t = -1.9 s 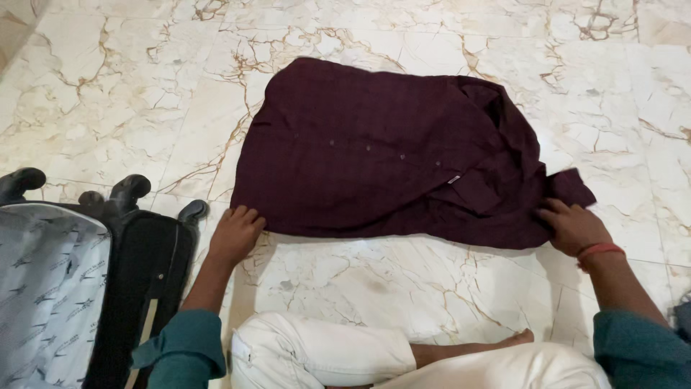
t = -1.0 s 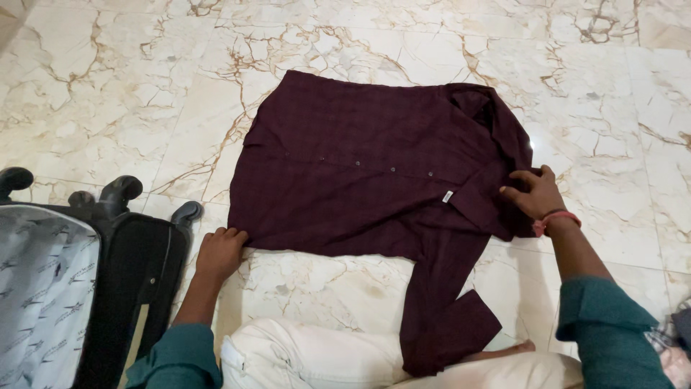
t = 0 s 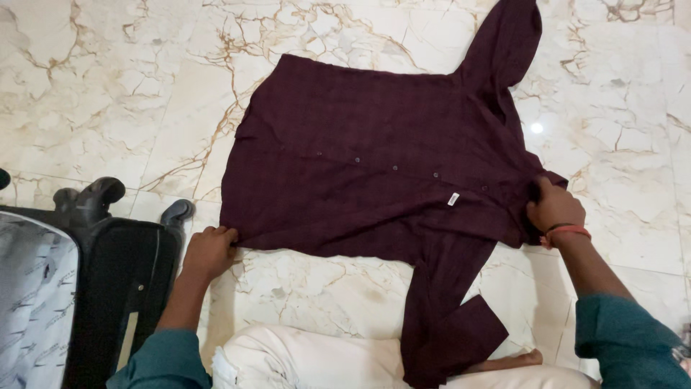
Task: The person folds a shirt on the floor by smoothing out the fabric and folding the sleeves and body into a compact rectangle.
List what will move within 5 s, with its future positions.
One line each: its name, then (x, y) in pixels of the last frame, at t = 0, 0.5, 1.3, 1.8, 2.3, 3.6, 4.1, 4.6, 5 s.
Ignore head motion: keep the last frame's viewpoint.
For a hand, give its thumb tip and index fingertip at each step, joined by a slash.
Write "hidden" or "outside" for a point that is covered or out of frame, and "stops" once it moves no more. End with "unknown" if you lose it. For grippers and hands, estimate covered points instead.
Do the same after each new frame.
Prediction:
maroon button-up shirt: (389, 170) (386, 170) (385, 183) (384, 187) (400, 190) stops
left hand: (231, 249)/(233, 238) (232, 248)/(233, 238) (225, 269)/(228, 261) (238, 290)/(238, 276) (266, 224)/(255, 205) (251, 188)/(234, 190) (240, 195)/(232, 203) (241, 187)/(231, 182) (235, 183)/(228, 172)
right hand: (528, 203)/(539, 184) outside/(420, 321) outside (526, 248)/(539, 215) (573, 229)/(569, 219) (457, 221)/(450, 190) (456, 220)/(449, 191) (456, 220)/(449, 191) (453, 208)/(454, 184)

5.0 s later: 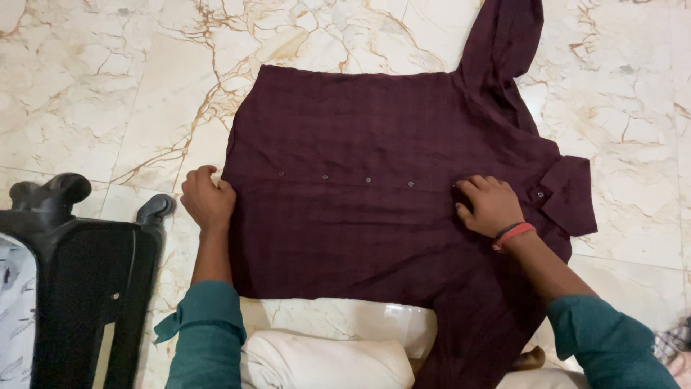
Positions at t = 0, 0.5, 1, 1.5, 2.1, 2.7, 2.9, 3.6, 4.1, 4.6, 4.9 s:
left hand: (221, 183)/(213, 171) (372, 141)/(356, 114) (360, 135)/(339, 107) (395, 125)/(388, 92) (318, 103)/(291, 79) (245, 125)/(212, 110) (302, 126)/(275, 102) (276, 149)/(245, 134) (385, 221)/(369, 191) (385, 240)/(366, 204) (393, 254)/(374, 220)
right hand: (457, 209)/(457, 184) (428, 122)/(441, 104) (511, 67)/(529, 74) (377, 118)/(388, 89) (429, 111)/(457, 85) (462, 126)/(487, 101) (429, 129)/(453, 100) (468, 154)/(495, 129) (372, 226)/(388, 199) (390, 250)/(399, 220) (396, 251)/(418, 220)

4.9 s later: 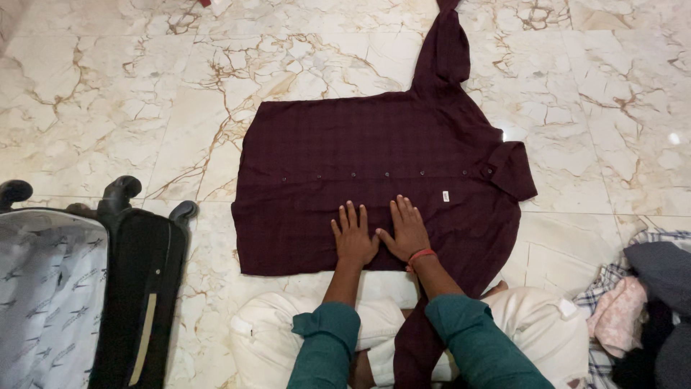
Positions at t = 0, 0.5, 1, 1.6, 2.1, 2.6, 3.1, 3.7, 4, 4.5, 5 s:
maroon button-up shirt: (382, 176) (382, 176) (382, 176) (382, 176) (383, 172) (384, 174) (387, 174) (383, 180) (385, 178) (381, 150) (378, 140)
left hand: (379, 233)/(361, 207) (376, 233)/(352, 208) (322, 217)/(295, 201) (267, 282)/(265, 251) (252, 272)/(254, 265) (252, 275)/(254, 267) (257, 277)/(257, 267) (262, 172)/(251, 173) (265, 147)/(255, 154) (263, 124)/(239, 120) (303, 218)/(300, 191)
right hand: (381, 228)/(396, 202) (362, 244)/(375, 213) (416, 201)/(439, 184) outside/(411, 346) (471, 306)/(461, 291) (495, 241)/(495, 235) (509, 233)/(509, 233) (468, 150)/(472, 139) (454, 124)/(459, 129) (447, 89)/(469, 85) (420, 236)/(399, 210)

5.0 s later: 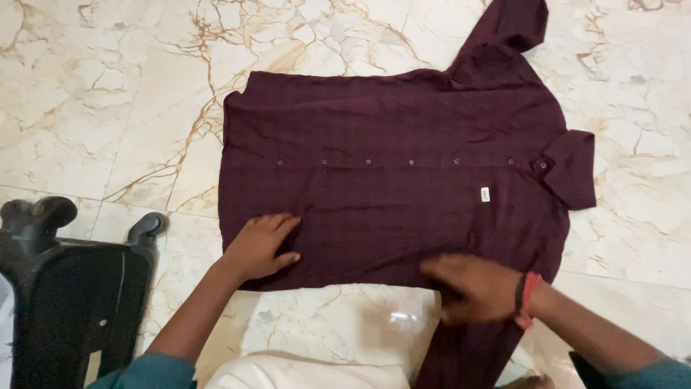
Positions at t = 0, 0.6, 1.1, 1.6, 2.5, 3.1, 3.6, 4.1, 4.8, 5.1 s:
maroon button-up shirt: (406, 169) (416, 201) (410, 213) (405, 195) (397, 188) stops
left hand: (297, 257)/(297, 218) (258, 299)/(268, 288) (241, 303)/(246, 295) (270, 267)/(263, 247) (210, 234)/(207, 237) (300, 223)/(286, 201) (367, 266)/(352, 224) (362, 265)/(350, 224) (359, 271)/(349, 231) (364, 303)/(356, 288)
right hand: (448, 316)/(422, 267) outside outside (458, 272)/(459, 254) (410, 255)/(427, 224) (408, 257)/(426, 225) (390, 263)/(403, 226) (413, 296)/(415, 295) (419, 315)/(422, 313) (416, 310)/(422, 309)

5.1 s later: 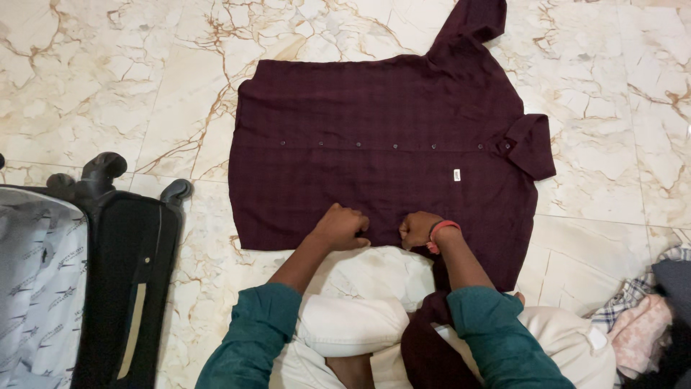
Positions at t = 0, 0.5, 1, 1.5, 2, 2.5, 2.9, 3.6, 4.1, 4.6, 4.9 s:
left hand: (365, 245)/(358, 234) (361, 245)/(360, 242) (376, 229)/(371, 189) (333, 203)/(305, 173) (307, 173)/(280, 154) (398, 187)/(399, 163) (353, 174)/(337, 150) (275, 171)/(246, 159) (276, 170)/(248, 159) (329, 154)/(302, 131) (360, 148)/(345, 126)
right hand: (410, 247)/(415, 244) (410, 248)/(413, 249) (374, 217)/(380, 193) (415, 198)/(440, 178) (454, 173)/(485, 163) (400, 185)/(408, 166) (447, 176)/(469, 158) (472, 174)/(499, 158) (471, 171)/(499, 156) (410, 169)/(429, 141) (391, 148)/(404, 125)

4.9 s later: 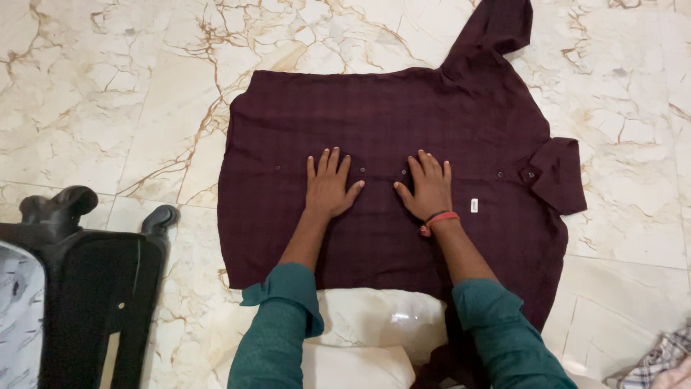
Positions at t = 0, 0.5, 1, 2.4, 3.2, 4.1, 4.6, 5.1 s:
left hand: (362, 182)/(345, 155) (355, 94)/(356, 90) (353, 85)/(344, 66) (382, 113)/(377, 84) (371, 168)/(363, 139) (226, 153)/(220, 158) (219, 154)/(209, 155) (373, 208)/(364, 175)
right hand: (397, 183)/(412, 156) (385, 161)/(396, 134) (383, 165)/(393, 139) (382, 113)/(382, 88) (368, 163)/(374, 137) (424, 166)/(442, 141) (425, 164)/(442, 139) (373, 183)/(383, 159)

